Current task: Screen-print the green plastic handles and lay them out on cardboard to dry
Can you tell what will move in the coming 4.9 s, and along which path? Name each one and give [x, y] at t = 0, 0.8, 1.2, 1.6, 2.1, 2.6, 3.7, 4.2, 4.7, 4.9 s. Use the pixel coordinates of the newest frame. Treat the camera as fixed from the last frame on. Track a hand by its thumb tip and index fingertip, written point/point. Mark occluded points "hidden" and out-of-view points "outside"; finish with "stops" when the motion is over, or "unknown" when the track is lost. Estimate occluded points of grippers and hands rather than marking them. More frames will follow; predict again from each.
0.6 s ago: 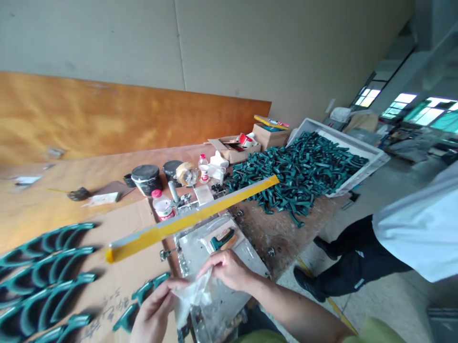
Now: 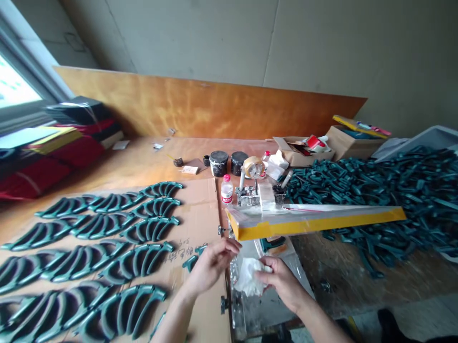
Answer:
white wiping tissue: [250, 276] [292, 283] [291, 270] [294, 269] [301, 274] [296, 274] [319, 290] [329, 301] [319, 301] [315, 298]
clear solvent bottle with red cap: [227, 191] [219, 188] [178, 242] [262, 284] [276, 280] [272, 280] hidden hidden [230, 185] [230, 185]
left hand: [233, 253]/[237, 257] [226, 191]/[218, 186] [196, 246]/[183, 234] [250, 304]/[250, 279] [256, 288]/[262, 273] [253, 286]/[259, 270] unknown
right hand: [253, 274]/[251, 272] [300, 284]/[296, 278] [300, 270]/[290, 263] [297, 269]/[286, 262] [308, 271]/[292, 262] [306, 273]/[289, 265] [330, 291]/[320, 280] [344, 306]/[330, 294] [334, 306]/[321, 285] [326, 297]/[316, 282]

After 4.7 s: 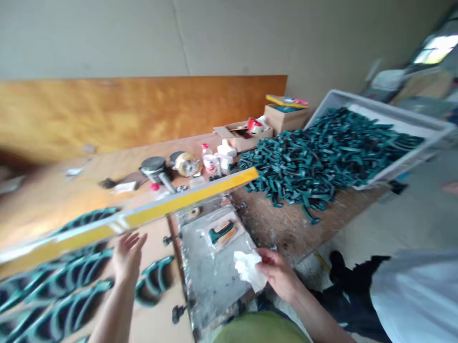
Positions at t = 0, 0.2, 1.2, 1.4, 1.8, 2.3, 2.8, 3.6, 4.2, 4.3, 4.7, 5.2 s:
white wiping tissue: [250, 269] [250, 267] [247, 251] [241, 249] [235, 252] [227, 256] [208, 265] [238, 240] [216, 258] [225, 241] [220, 250] [258, 229]
green plastic handle: [141, 291] [141, 291] [154, 287] [184, 285] [206, 283] [211, 279] [208, 290] [200, 267] [209, 278] [213, 271] [215, 272] [156, 298]
right hand: [258, 267]/[254, 252] [256, 262]/[253, 251] [251, 251]/[250, 242] [247, 250]/[243, 240] [247, 252]/[235, 246] [244, 255]/[226, 255] [229, 274]/[203, 274] [250, 250]/[240, 244] [219, 264]/[221, 270] [227, 241]/[231, 246] [231, 248]/[225, 256] [254, 230]/[258, 227]

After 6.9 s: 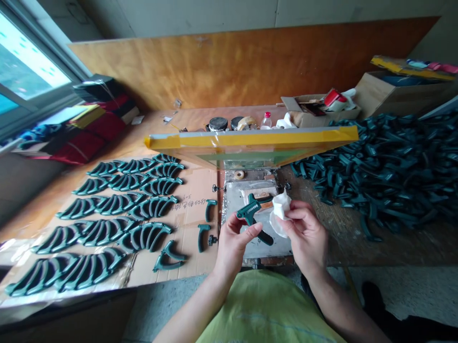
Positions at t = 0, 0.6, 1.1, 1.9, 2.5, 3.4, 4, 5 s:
white wiping tissue: [280, 212] [269, 203] [262, 203] [274, 204] [278, 210] [258, 204] [268, 196] [271, 191]
green plastic handle: [250, 212] [260, 220] [255, 220] [242, 218] [219, 214] [195, 210] stops
green plastic handle: [210, 209] [210, 209] [210, 209] [210, 209] [210, 209] [245, 211] [259, 216] [251, 212]
left hand: [260, 225]/[252, 220] [275, 229]/[260, 229] [270, 231]/[260, 226] [254, 228]/[245, 225] unknown
right hand: [279, 218]/[282, 220] [267, 206]/[272, 214] [265, 207]/[269, 211] [269, 205]/[272, 208] [277, 210]/[281, 212] [258, 208]/[261, 210] [269, 196]/[273, 203] [270, 195]/[269, 198]

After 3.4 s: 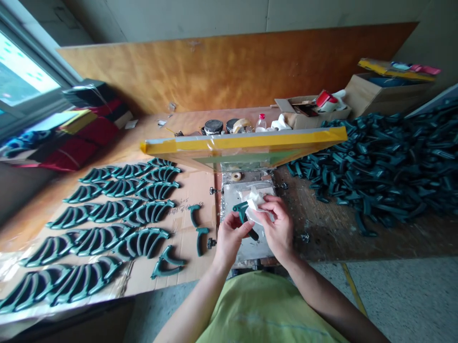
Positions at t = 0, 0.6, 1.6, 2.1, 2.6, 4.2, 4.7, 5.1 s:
white wiping tissue: [255, 205] [265, 196] [268, 191] [254, 194] [240, 211] hidden hidden hidden
green plastic handle: [193, 214] [193, 214] [193, 214] [193, 214] [193, 214] hidden [199, 212] [198, 233]
green plastic handle: [243, 212] [256, 217] [249, 213] [247, 214] [239, 224] hidden [199, 207] [202, 229]
left hand: [252, 221]/[244, 220] [267, 229]/[255, 230] [258, 224]/[249, 224] [258, 226]/[245, 228] [253, 223]/[246, 220] unknown
right hand: [256, 209]/[258, 211] [266, 197]/[271, 203] [267, 195]/[266, 198] [256, 195]/[255, 200] [243, 217]/[230, 213] unknown

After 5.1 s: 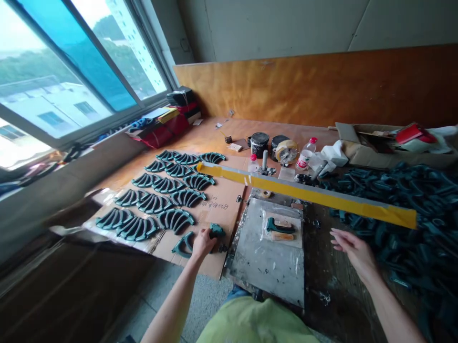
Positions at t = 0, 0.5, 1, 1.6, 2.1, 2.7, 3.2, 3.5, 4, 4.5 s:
screen-printing frame with yellow tape: [293, 192] [293, 192] [293, 192] [293, 192] [271, 229] [262, 243] [263, 243] [263, 243] [263, 244] [283, 177]
small squeegee: [287, 174] [287, 174] [287, 174] [287, 174] [287, 174] [278, 200] [276, 220] [281, 223] [278, 200] hidden
green plastic handle: [217, 236] [260, 232] [330, 260] [328, 263] stops
green plastic handle: [215, 232] [261, 226] [329, 253] [325, 252] stops
green plastic handle: [219, 230] [267, 230] [335, 261] stops
green plastic handle: hidden hidden hidden [356, 233] hidden hidden hidden hidden hidden [346, 250]
left hand: [214, 236]/[212, 233] [264, 241]/[261, 234] [334, 275]/[326, 255] [229, 215]/[228, 208] [210, 196]/[221, 205] [229, 240]/[230, 230] [230, 241]/[230, 233] [230, 241]/[230, 233] [227, 240]/[228, 228] [218, 170]/[230, 176]
right hand: [333, 234]/[330, 230] [368, 251]/[359, 246] [413, 249]/[398, 244] [354, 237]/[354, 231] [353, 234]/[351, 228] [280, 207]/[281, 201] [283, 223]/[278, 225] [284, 227]/[279, 230] [277, 206]/[273, 191] [297, 221]/[297, 218]

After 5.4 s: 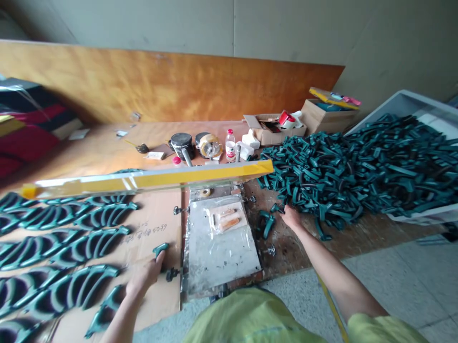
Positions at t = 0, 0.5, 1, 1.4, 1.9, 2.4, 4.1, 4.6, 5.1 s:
screen-printing frame with yellow tape: [157, 180] [191, 173] [211, 230] [216, 241] [215, 240] [214, 243] [187, 177] [204, 172] [213, 239]
small squeegee: hidden hidden [212, 181] [214, 194] [223, 212] [212, 195] hidden hidden [209, 184]
green plastic handle: [160, 252] [152, 257] [152, 257] [152, 257] [152, 257] [152, 257] [152, 257] [152, 257] hidden
green plastic handle: [278, 209] [220, 219] hidden hidden hidden hidden hidden [135, 274] hidden
green plastic handle: hidden hidden hidden hidden hidden hidden [269, 182] [220, 218] hidden
left hand: [166, 253]/[159, 266] [111, 191]/[129, 198] [132, 234]/[150, 232] [173, 253]/[171, 244] [172, 253]/[174, 246] [165, 253]/[167, 243] unknown
right hand: [281, 213]/[283, 211] [226, 221]/[222, 220] [235, 203]/[244, 205] [217, 198]/[214, 193] [226, 215]/[223, 220] [216, 200]/[208, 190] [267, 186]/[267, 182] [221, 221]/[226, 209] unknown

